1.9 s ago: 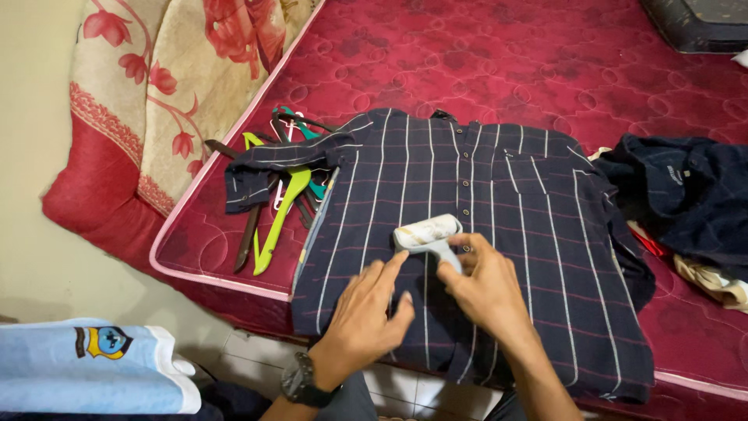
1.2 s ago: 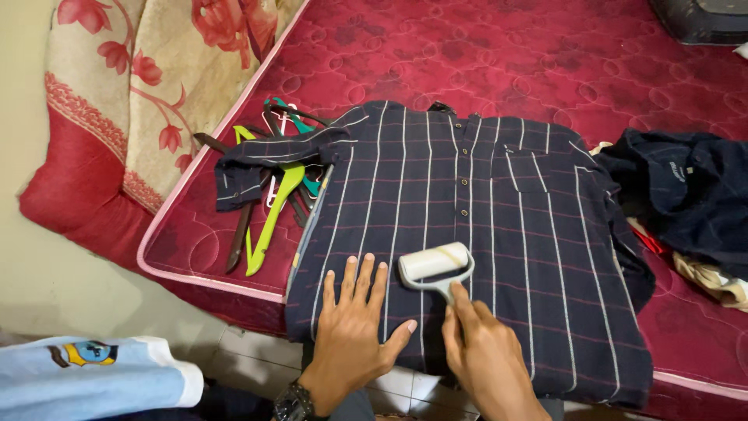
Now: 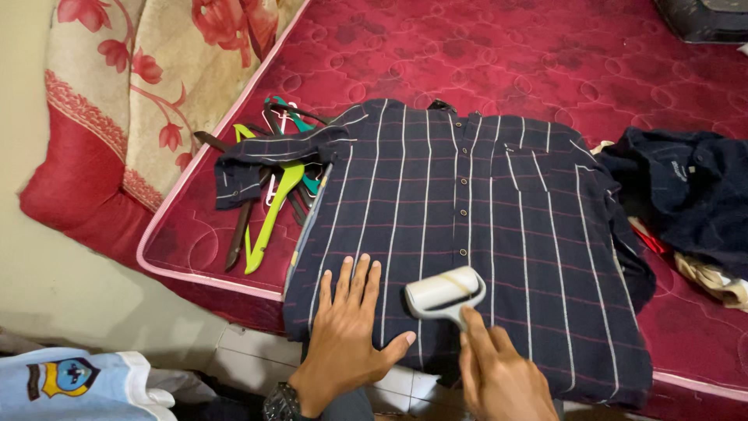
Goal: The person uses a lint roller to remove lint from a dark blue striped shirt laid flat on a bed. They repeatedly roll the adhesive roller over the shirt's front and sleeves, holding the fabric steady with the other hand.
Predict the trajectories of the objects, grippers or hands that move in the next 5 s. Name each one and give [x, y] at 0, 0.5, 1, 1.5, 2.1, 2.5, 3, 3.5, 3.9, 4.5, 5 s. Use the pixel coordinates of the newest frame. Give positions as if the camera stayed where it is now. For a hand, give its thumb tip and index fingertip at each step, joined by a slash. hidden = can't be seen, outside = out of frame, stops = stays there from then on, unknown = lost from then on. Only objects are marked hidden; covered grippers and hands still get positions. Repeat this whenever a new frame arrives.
white lint roller with gray handle: [446, 297] [466, 339] [421, 247] [433, 274] [442, 291] [416, 241] [406, 218] [417, 248] [399, 199] [407, 215] [385, 177]
left hand: [408, 339]/[371, 265] [407, 341]/[374, 269] [407, 343]/[379, 268] [410, 332]/[379, 267] [408, 336]/[380, 268] [405, 334]/[378, 266] [406, 332]/[378, 265] [408, 337]/[376, 266] [408, 333]/[375, 266] [382, 272]/[360, 230] [381, 282]/[349, 234]
right hand: [465, 342]/[466, 301] [492, 377]/[488, 335] [433, 280]/[444, 253] [451, 333]/[455, 284] [463, 346]/[467, 293] [430, 281]/[438, 247] [418, 254]/[425, 223] [427, 294]/[438, 258] [408, 230]/[415, 209] [420, 250]/[425, 221] [394, 203]/[397, 180]

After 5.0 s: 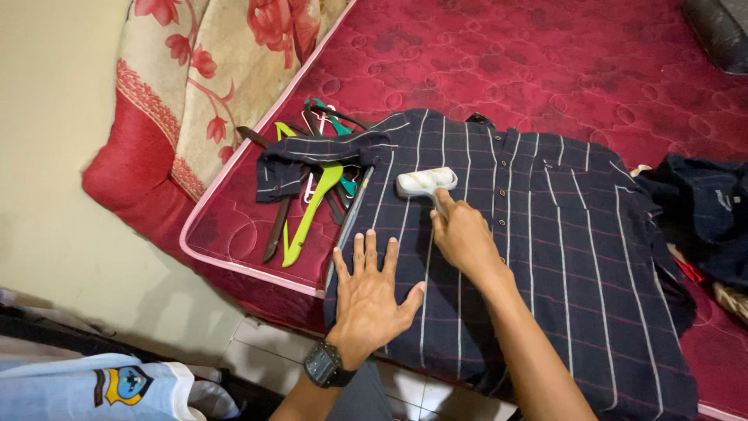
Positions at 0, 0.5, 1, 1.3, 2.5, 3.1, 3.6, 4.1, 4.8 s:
white lint roller with gray handle: [428, 185] [429, 217] [403, 178] [398, 182] [397, 193] [395, 203] [390, 177] [387, 207] [383, 210]
left hand: [419, 287]/[389, 238] [419, 284]/[386, 236] [398, 259]/[382, 233] [399, 260]/[383, 227] [395, 264]/[378, 229] [389, 268]/[376, 234] [386, 263]/[373, 237] [390, 280]/[373, 238] [383, 289]/[370, 243]
right hand: [435, 211]/[439, 189] [431, 249]/[440, 224] [408, 210]/[413, 182] [402, 216]/[407, 183] [397, 226]/[405, 200] [391, 241]/[403, 211] [390, 210]/[399, 187] [381, 245]/[394, 217] [378, 251]/[389, 222]

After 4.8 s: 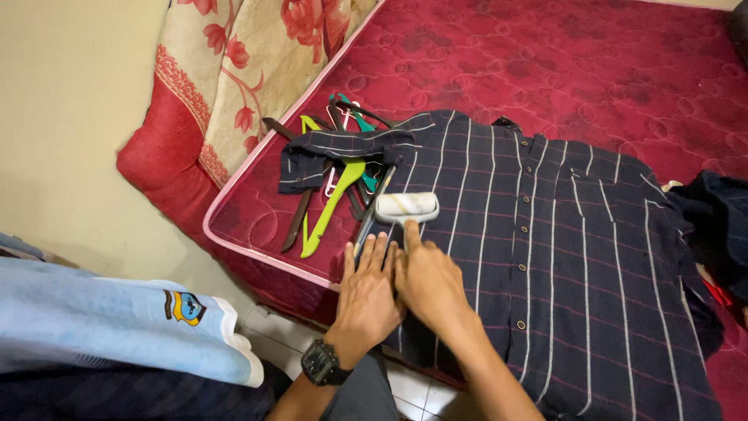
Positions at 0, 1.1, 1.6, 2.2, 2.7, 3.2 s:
white lint roller with gray handle: [408, 210] [397, 229] [392, 253] [395, 257] [392, 252] [387, 264]
left hand: [402, 290]/[392, 244] [388, 304]/[376, 263] [386, 314]/[371, 275] [386, 318]/[371, 280] [374, 328]/[360, 296] [368, 324]/[354, 295]
right hand: [400, 252]/[412, 224] [398, 277]/[409, 240] [390, 310]/[401, 264] [392, 316]/[406, 272] [388, 312]/[403, 264] [385, 326]/[400, 282]

